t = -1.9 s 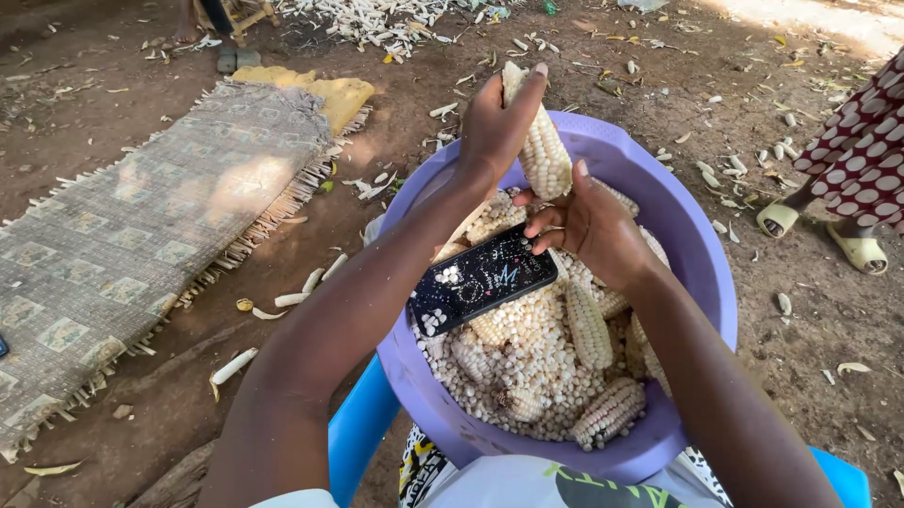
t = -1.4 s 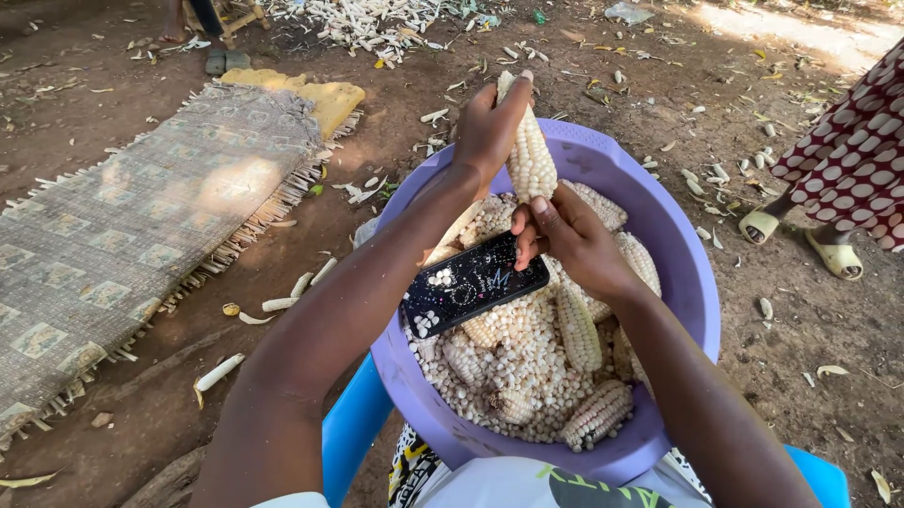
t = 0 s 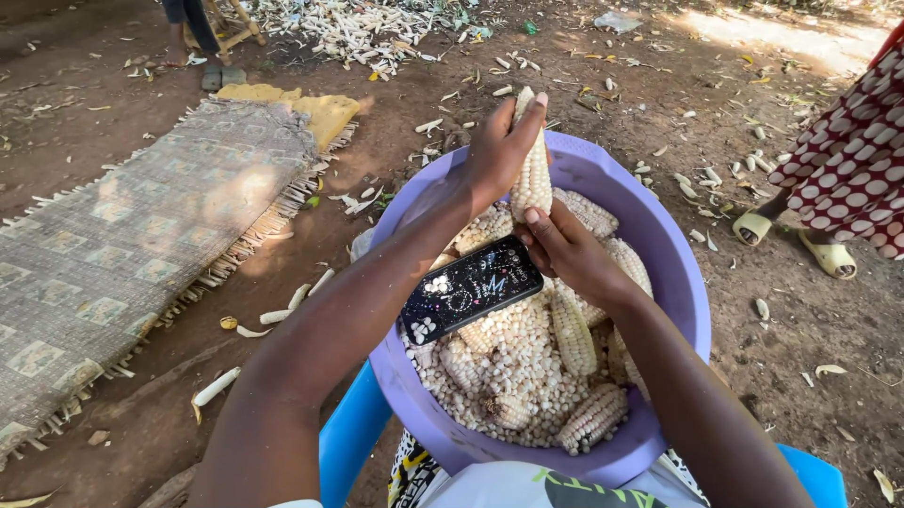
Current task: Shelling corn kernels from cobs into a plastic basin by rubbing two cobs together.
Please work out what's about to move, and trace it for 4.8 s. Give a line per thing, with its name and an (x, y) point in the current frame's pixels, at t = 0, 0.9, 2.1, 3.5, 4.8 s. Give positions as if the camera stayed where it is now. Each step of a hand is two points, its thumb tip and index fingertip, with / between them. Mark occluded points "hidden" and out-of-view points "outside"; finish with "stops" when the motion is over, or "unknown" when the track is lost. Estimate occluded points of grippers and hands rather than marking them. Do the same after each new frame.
white corn cob: (530, 159) (530, 159) (507, 136) (510, 132) (518, 138)
black smartphone: (470, 289) (470, 289) (478, 289) (553, 224) (555, 277)
left hand: (543, 103)/(541, 127) (540, 106)/(535, 129) (495, 76)/(507, 95) (497, 76)/(503, 100) (497, 78)/(516, 100)
right hand: (528, 212)/(526, 227) (548, 198)/(521, 228) (477, 324)/(474, 251) (547, 236)/(585, 242) (510, 206)/(512, 166)

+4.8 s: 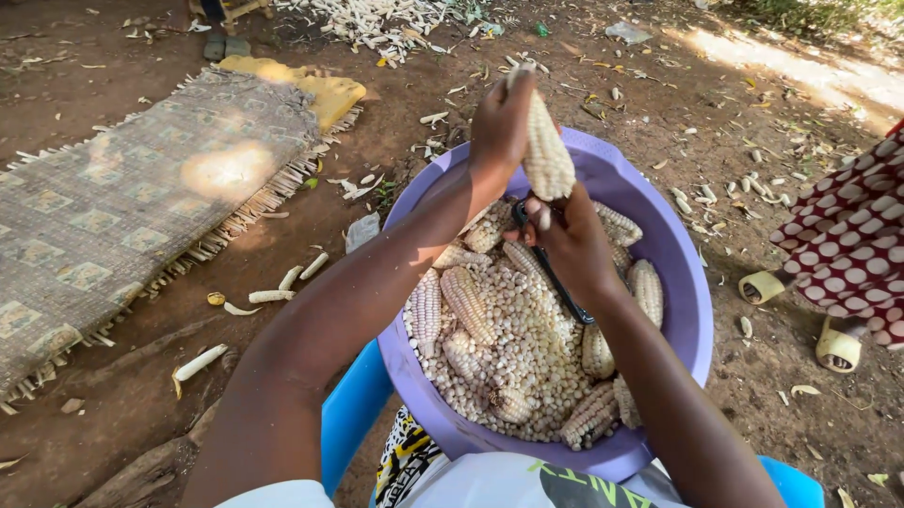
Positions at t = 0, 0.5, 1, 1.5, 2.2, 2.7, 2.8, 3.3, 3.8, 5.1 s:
white corn cob: (542, 138) (554, 161) (550, 166) (556, 166) (562, 195) (567, 197) (563, 196) (574, 195) (548, 171) (544, 174)
left hand: (529, 75)/(543, 100) (570, 100)/(570, 130) (575, 102)/(570, 133) (575, 100)/(578, 131) (624, 131)/(617, 175) (624, 139)/(611, 182) (622, 136)/(608, 178) (624, 131)/(604, 177) (560, 82)/(558, 128) (553, 97)/(551, 139)
right hand: (531, 205)/(535, 166) (550, 197)/(523, 206) (526, 233)/(524, 202) (579, 188)/(533, 224) (503, 249)/(509, 250) (505, 235)/(507, 236) (507, 240)/(509, 240) (511, 241)/(511, 214) (547, 212)/(519, 203) (514, 231)/(514, 214)

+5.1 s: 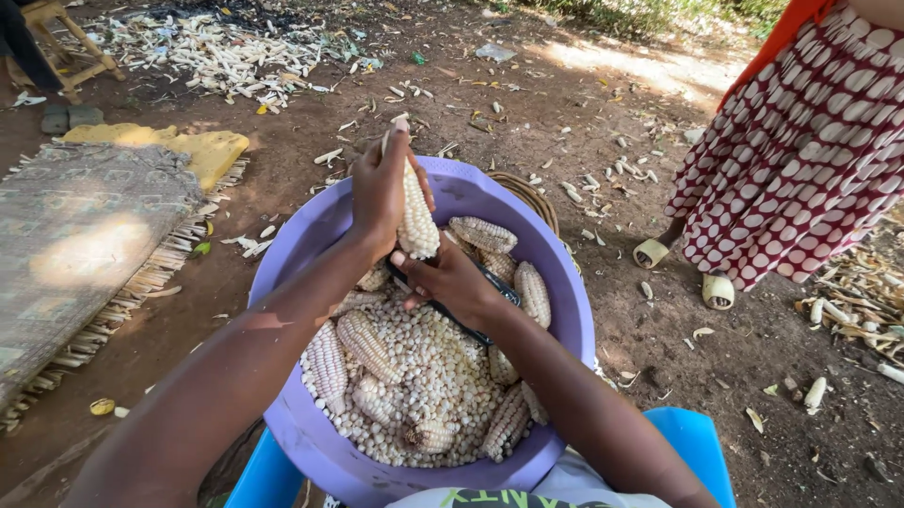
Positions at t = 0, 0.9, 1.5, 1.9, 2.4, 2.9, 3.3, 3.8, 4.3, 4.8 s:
left hand: (400, 129)/(410, 167) (421, 132)/(427, 169) (417, 131)/(426, 168) (406, 124)/(418, 160) (409, 124)/(417, 162) (395, 116)/(409, 156) (411, 124)/(423, 161) (409, 123)/(418, 163) (404, 123)/(417, 162) (425, 131)/(430, 170)
right hand: (397, 260)/(397, 242) (408, 248)/(407, 236) (409, 254)/(406, 243) (427, 227)/(423, 257) (401, 260)/(421, 272) (407, 255)/(420, 277) (424, 231)/(428, 255) (409, 258)/(416, 279) (415, 247)/(397, 231) (419, 237)/(397, 232)

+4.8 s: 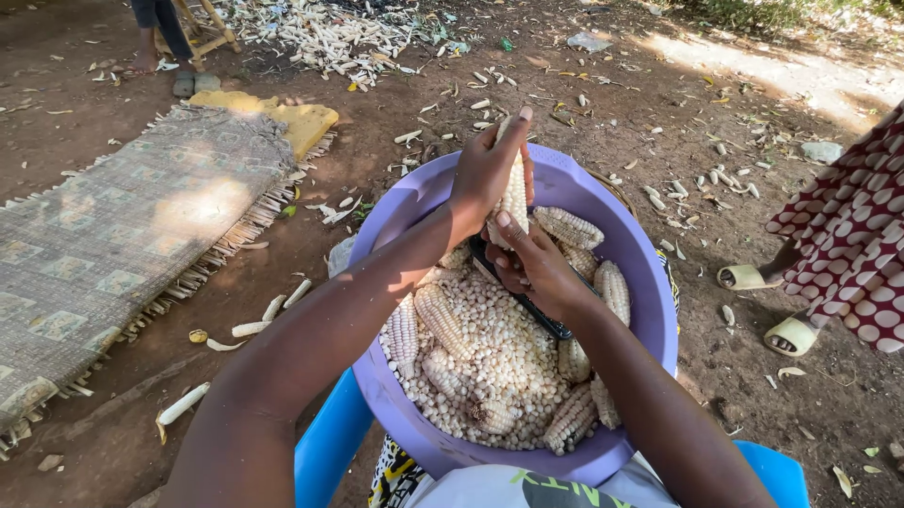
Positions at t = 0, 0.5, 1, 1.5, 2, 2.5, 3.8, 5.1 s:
white corn cob: (511, 183) (507, 184) (511, 189) (511, 193) (521, 205) (514, 204) (517, 201) (524, 196)
left hand: (527, 115)/(525, 156) (520, 110)/(520, 153) (540, 125)/(533, 162) (540, 127)/(534, 166) (567, 147)/(553, 189) (561, 129)/(546, 170) (561, 138)/(549, 175) (579, 111)/(573, 142)
right hand: (503, 222)/(479, 214) (498, 230)/(487, 242) (504, 228)/(487, 240) (511, 209)/(480, 225) (472, 246)/(478, 209) (506, 212)/(493, 240) (484, 248)/(526, 216) (505, 225)/(486, 233)

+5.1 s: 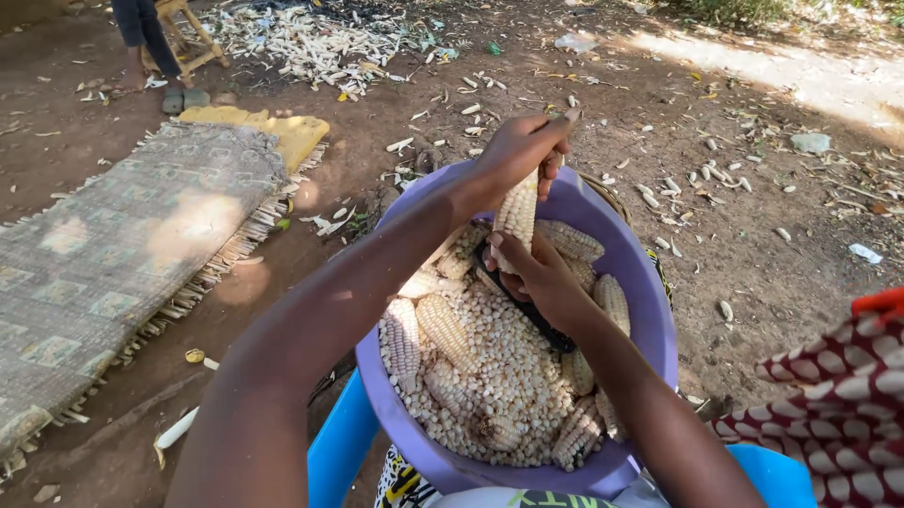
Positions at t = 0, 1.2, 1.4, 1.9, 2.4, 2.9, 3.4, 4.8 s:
white corn cob: (520, 205) (516, 199) (518, 209) (515, 211) (513, 210) (512, 211) (514, 213) (521, 224)
left hand: (570, 118)/(565, 149) (528, 122)/(544, 162) (544, 120)/(554, 171) (544, 115)/(544, 174) (540, 119)/(542, 176) (542, 122)/(536, 173) (544, 126)/(537, 177) (569, 149)/(553, 208)
right hand: (501, 234)/(483, 243) (483, 258)/(494, 240) (519, 214)/(485, 261) (489, 240)/(490, 257) (488, 240)/(487, 250) (489, 236)/(486, 257) (506, 224)/(486, 244) (505, 251)/(502, 238)

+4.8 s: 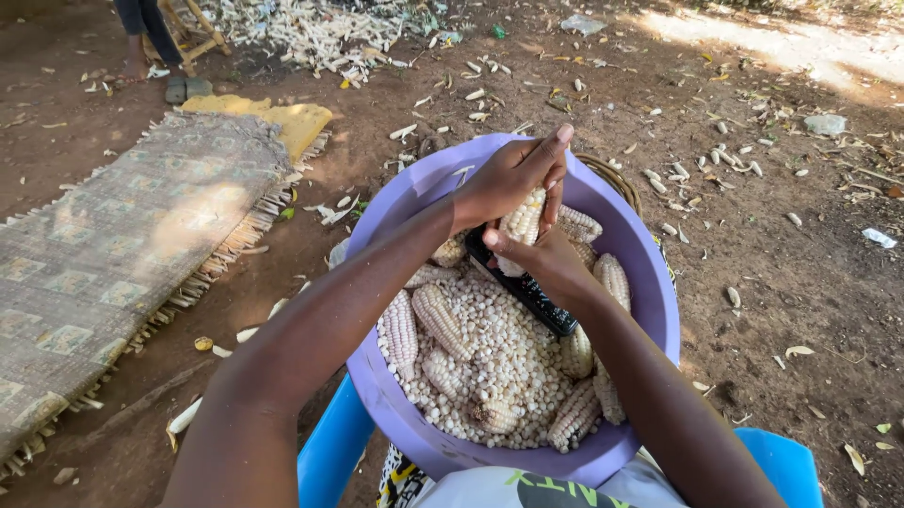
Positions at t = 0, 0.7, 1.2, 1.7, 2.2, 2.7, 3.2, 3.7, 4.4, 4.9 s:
left hand: (571, 133)/(555, 194) (556, 132)/(543, 190) (562, 129)/(551, 188) (560, 122)/(549, 184) (560, 122)/(547, 186) (557, 121)/(548, 182) (561, 125)/(551, 184) (559, 122)/(547, 182) (558, 120)/(546, 181) (555, 120)/(542, 176)
right hand: (508, 239)/(504, 226) (486, 234)/(483, 258) (505, 213)/(496, 211) (501, 221)/(493, 222) (503, 216)/(493, 219) (499, 216)/(489, 219) (490, 213)/(479, 219) (504, 215)/(491, 222) (502, 210)/(484, 209) (476, 220)/(480, 266)

